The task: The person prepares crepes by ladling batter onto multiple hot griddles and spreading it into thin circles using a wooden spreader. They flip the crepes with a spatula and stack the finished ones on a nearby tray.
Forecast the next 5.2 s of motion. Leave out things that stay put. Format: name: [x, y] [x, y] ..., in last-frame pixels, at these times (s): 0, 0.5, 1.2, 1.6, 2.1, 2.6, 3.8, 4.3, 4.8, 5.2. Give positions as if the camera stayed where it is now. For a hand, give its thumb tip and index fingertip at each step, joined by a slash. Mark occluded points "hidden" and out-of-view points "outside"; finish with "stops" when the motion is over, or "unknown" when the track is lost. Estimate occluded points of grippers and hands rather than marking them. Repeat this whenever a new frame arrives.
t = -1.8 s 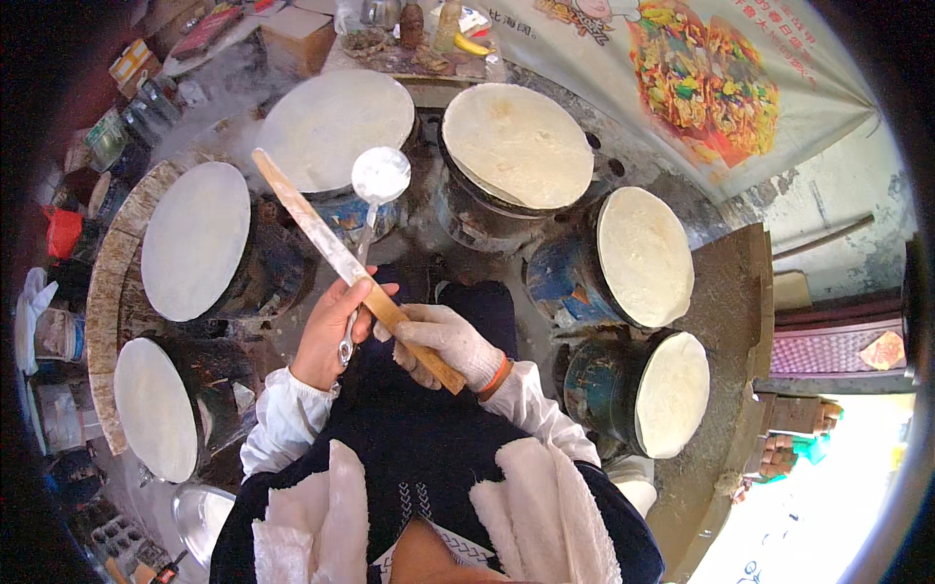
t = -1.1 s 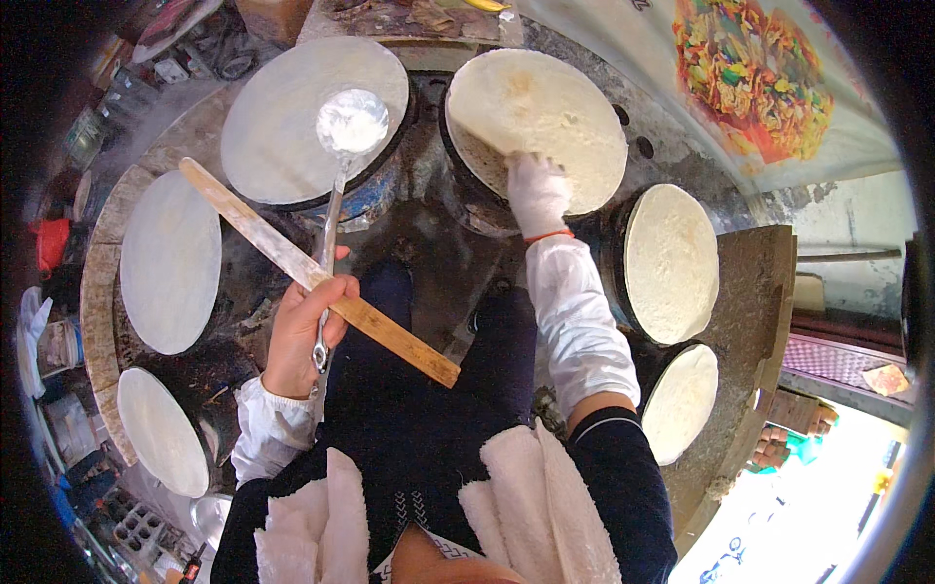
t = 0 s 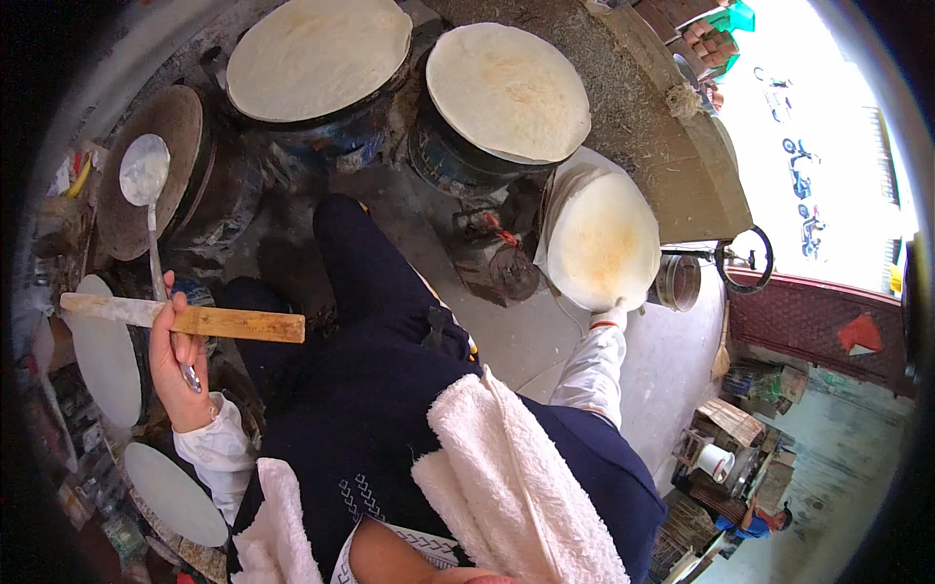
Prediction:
metal ladle: [152, 231] [168, 232] [147, 242] [153, 227] [159, 224] [151, 253] [103, 353] [96, 349] [108, 363] [112, 359]
wooden spreader stick: [183, 317] [197, 318] [184, 321] [186, 314] [191, 317] [186, 321] [126, 372] [116, 369] [142, 385] [150, 383]
cooked round crepe: [603, 242] [604, 235] [606, 223] [606, 223] hidden hidden hidden hidden hidden hidden
cooked round crepe: [507, 92] [507, 92] [507, 82] [690, 143] [612, 237] [603, 236] hidden hidden hidden hidden
brown wiping rag: [37, 345] [37, 345] [37, 345] [37, 345] [37, 345] [37, 345] [37, 345] [46, 256] [231, 163] [161, 202]
left hand: [160, 308]/[166, 277] [176, 302]/[183, 270] [162, 313]/[168, 285] [161, 304]/[167, 277] [160, 300]/[169, 269] [168, 318]/[170, 288] [117, 367]/[125, 363] [107, 363]/[117, 359] [130, 383]/[129, 368] [136, 376]/[136, 363]
right hand: [615, 290]/[613, 292] [623, 293]/[631, 301] [529, 116]/[534, 113] [715, 226]/[711, 225] [610, 294]/[604, 297] [490, 258]/[484, 262] [110, 175]/[120, 155] [98, 182]/[103, 166] [257, 125]/[253, 118] [187, 199]/[193, 188]

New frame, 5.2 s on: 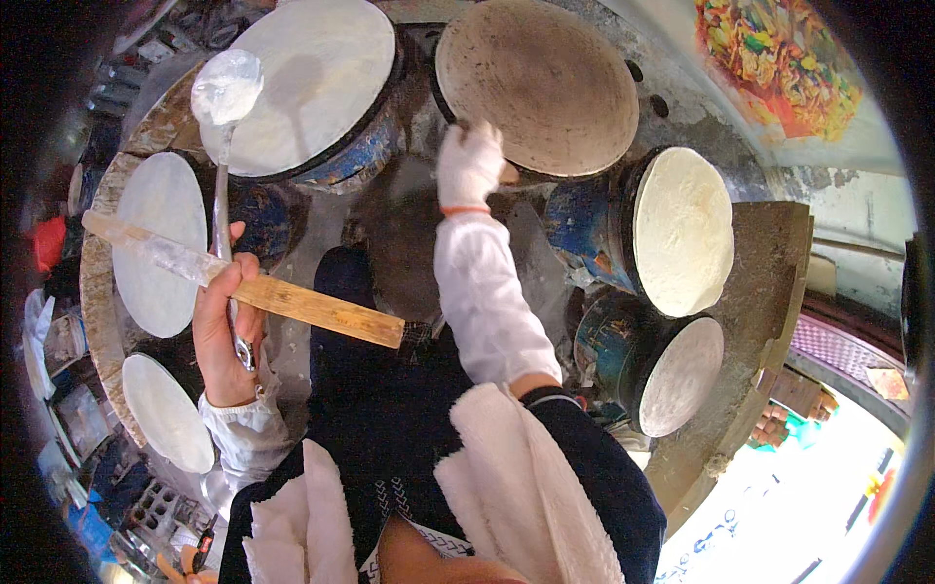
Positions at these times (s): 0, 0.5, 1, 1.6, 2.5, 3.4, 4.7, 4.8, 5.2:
metal ladle: [222, 178] [248, 158] [263, 106] [251, 112] [261, 127] [229, 121] [252, 521] [278, 534] [327, 530]
wooden spreader stick: [241, 283] [258, 264] [264, 198] [251, 197] [265, 216] [232, 198] [210, 438] [220, 453] [266, 478]
brown wiping rag: [501, 169] [606, 164] [636, 68] [642, 89] [491, 108] outside hidden hidden hidden
left hand: [235, 259]/[244, 220] [252, 240]/[263, 205] [250, 176]/[259, 162] [248, 171]/[255, 160] [258, 189]/[269, 169] [228, 174]/[238, 167] [278, 526]/[275, 509] [301, 534]/[295, 522] [343, 530]/[343, 520]
right hand: [471, 130]/[487, 131] [598, 165]/[607, 160] [620, 56]/[628, 54] [645, 76]/[649, 76] [487, 155]/[467, 142] outside [281, 458]/[260, 442] [278, 462]/[264, 452] [280, 478]/[270, 464]

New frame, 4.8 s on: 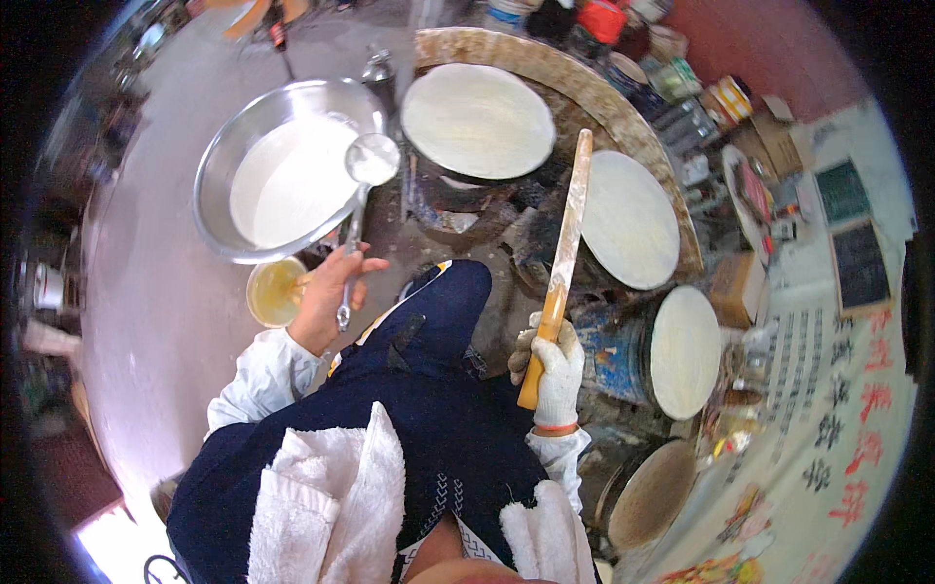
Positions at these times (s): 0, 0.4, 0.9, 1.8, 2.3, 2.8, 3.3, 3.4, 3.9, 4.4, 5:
metal ladle: [358, 212] [259, 231] [274, 151] [237, 169] [283, 192] [295, 237] [302, 222] [293, 194] [223, 161] [403, 173] [648, 527]
wooden spreader stick: [562, 270] [426, 236] [364, 164] [336, 190] [346, 192] [361, 188] [319, 213] [306, 194] [299, 147] [514, 243] outside
left hand: [354, 252]/[366, 247] [256, 257]/[267, 261] [273, 175]/[269, 182] [218, 222]/[227, 223] [268, 217]/[267, 214] [281, 250]/[281, 260] [318, 242]/[323, 246] [315, 226]/[317, 222] [216, 187]/[235, 183] [344, 213]/[374, 215] [634, 514]/[624, 519]
right hand: [540, 336]/[539, 315] [445, 272]/[442, 253] [367, 171]/[367, 170] [380, 220]/[369, 210] [390, 193]/[370, 187] [365, 187]/[356, 190] [320, 214]/[313, 212] [307, 205]/[302, 195] [341, 201]/[332, 175] [511, 359]/[525, 341] outside

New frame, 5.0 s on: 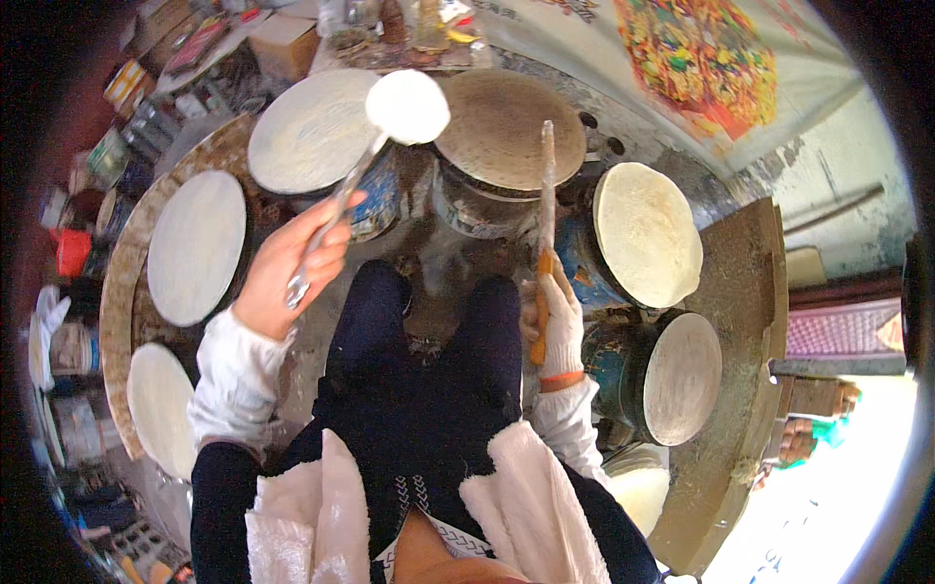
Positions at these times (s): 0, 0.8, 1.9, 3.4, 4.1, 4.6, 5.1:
metal ladle: [365, 164] [504, 76] [342, 236] [351, 248] [344, 253] [337, 259] [337, 264]
wooden spreader stick: [546, 241] [535, 167] [552, 153] [545, 115] [521, 107] [508, 105] [533, 126]
left hand: [328, 205]/[358, 199] [475, 114]/[476, 84] [358, 294]/[354, 310] [359, 308]/[360, 303] [358, 311]/[360, 307] [357, 316]/[357, 314] [356, 319]/[357, 315]
right hand: [544, 276]/[548, 255] [526, 189]/[537, 178] [534, 184]/[547, 173] [542, 148]/[546, 137] [527, 121]/[529, 108] [523, 132]/[524, 121] [544, 162]/[543, 155]

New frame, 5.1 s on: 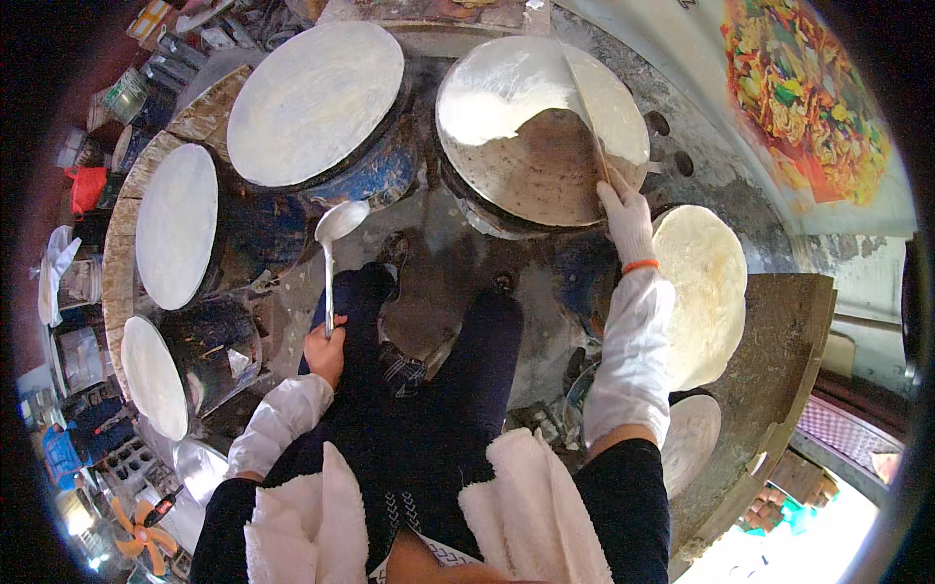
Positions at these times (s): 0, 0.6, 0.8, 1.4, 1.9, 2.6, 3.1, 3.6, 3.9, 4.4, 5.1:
metal ladle: [329, 260] [337, 249] [339, 248] [328, 247] [341, 240] [367, 234] [368, 232] [359, 234] [373, 235] [397, 240] [431, 133]
wooden spreader stick: [593, 134] [464, 170] [520, 223] [479, 209] [499, 230] [553, 248] [534, 254] [602, 220] [639, 183] [632, 215] [568, 186]
left hand: [340, 327]/[343, 320] [341, 321]/[345, 314] [339, 322]/[344, 315] [333, 314]/[338, 308] [342, 312]/[347, 306] [363, 306]/[366, 304] [364, 306]/[368, 303] [358, 304]/[362, 301] [363, 314]/[366, 312] [358, 310]/[381, 293] [421, 157]/[436, 159]
right hand: [596, 188]/[599, 174] [444, 208]/[459, 190] [466, 244]/[482, 231] [463, 234]/[458, 234] [482, 269]/[492, 254] [548, 290]/[557, 269] [550, 307]/[556, 285] [575, 264]/[601, 244] [618, 214]/[627, 201] [604, 239]/[619, 224] [572, 224]/[582, 203]

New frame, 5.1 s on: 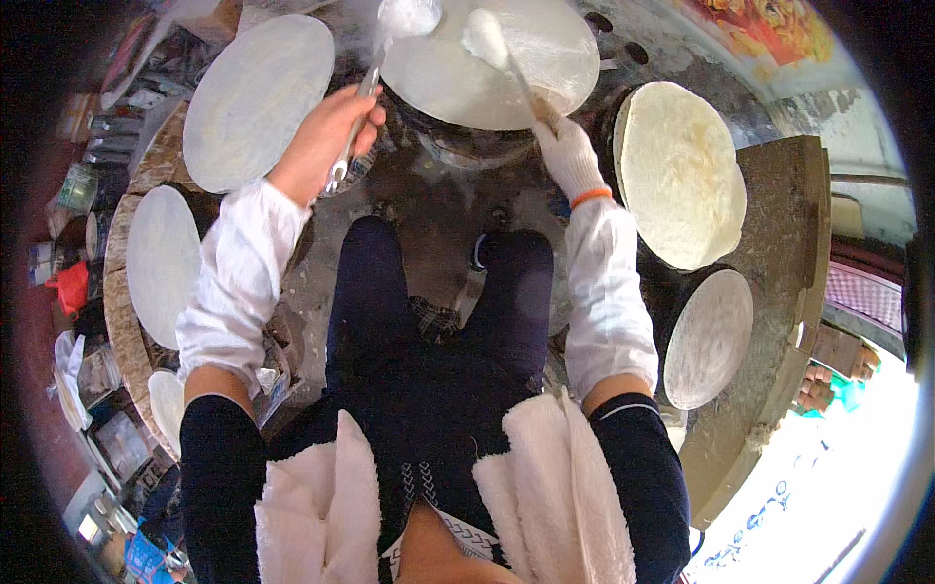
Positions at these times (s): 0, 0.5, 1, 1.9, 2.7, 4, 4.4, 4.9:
metal ladle: [374, 73] [428, 87] [358, 94] [347, 33] [287, 152] [714, 399] [766, 357] [689, 316]
wooden spreader stick: [526, 91] [480, 113] [446, 104] [436, 66] [493, 150] [672, 438] [674, 395] [704, 364]
left hand: [372, 96]/[387, 96] [433, 107]/[444, 117] [335, 101]/[378, 95] [350, 28]/[356, 37] [263, 180]/[298, 172] [698, 407]/[694, 402] [725, 349]/[746, 343] [641, 342]/[637, 335]
right hand: [542, 124]/[545, 103] [481, 152]/[488, 129] [468, 141]/[476, 116] [456, 112]/[465, 92] [493, 211]/[504, 178] [644, 454]/[656, 442] [652, 398]/[662, 395] [695, 361]/[699, 356]

